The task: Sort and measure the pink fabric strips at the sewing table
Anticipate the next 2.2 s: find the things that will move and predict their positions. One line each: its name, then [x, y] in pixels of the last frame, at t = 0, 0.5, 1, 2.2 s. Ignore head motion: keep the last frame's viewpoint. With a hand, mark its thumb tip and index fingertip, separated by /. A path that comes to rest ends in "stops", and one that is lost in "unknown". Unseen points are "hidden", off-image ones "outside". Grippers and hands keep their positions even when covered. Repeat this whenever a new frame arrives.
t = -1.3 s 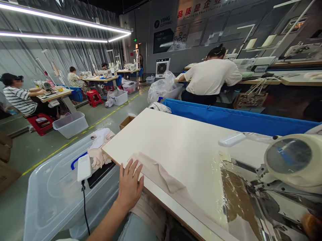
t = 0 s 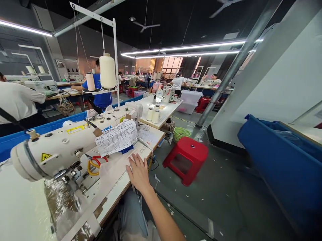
pale pink fabric strip: [88, 209] outside outside hidden
right hand: [128, 166]/[128, 159] [123, 187]/[121, 179] outside [126, 239]/[120, 240]

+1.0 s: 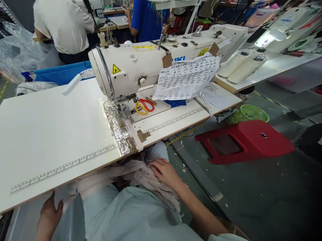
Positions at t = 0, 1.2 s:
left hand: [60, 197]/[57, 191] [164, 179]/[159, 186]
right hand: [152, 168]/[149, 167] [167, 168]/[160, 166]

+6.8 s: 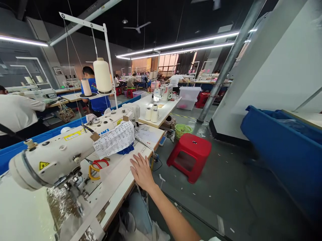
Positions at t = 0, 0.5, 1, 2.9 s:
pale pink fabric strip: [92, 214] outside outside hidden
right hand: [132, 167]/[130, 161] [126, 186]/[123, 173] [125, 238]/[120, 230] [121, 179]/[116, 176]

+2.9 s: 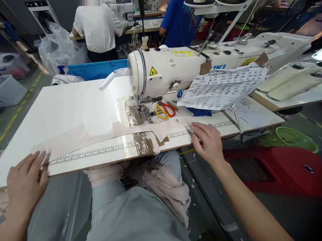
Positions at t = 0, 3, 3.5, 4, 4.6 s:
pale pink fabric strip: [120, 131] [150, 141] [131, 147] [118, 168] hidden
right hand: [192, 134]/[187, 128] [198, 135]/[194, 128] [197, 144]/[198, 135] [168, 169]/[163, 166] [181, 172]/[181, 180]

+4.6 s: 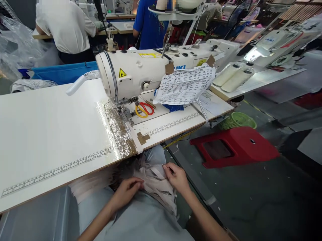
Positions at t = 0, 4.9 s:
pale pink fabric strip: [153, 178] [135, 138]
right hand: [164, 165]/[166, 172] [180, 120]/[181, 115]

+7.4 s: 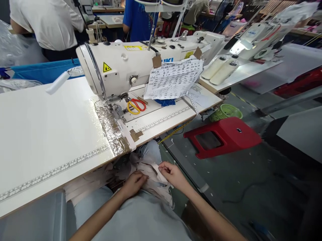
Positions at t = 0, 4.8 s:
pale pink fabric strip: [151, 173] [133, 135]
right hand: [159, 167]/[158, 172] [168, 118]/[168, 112]

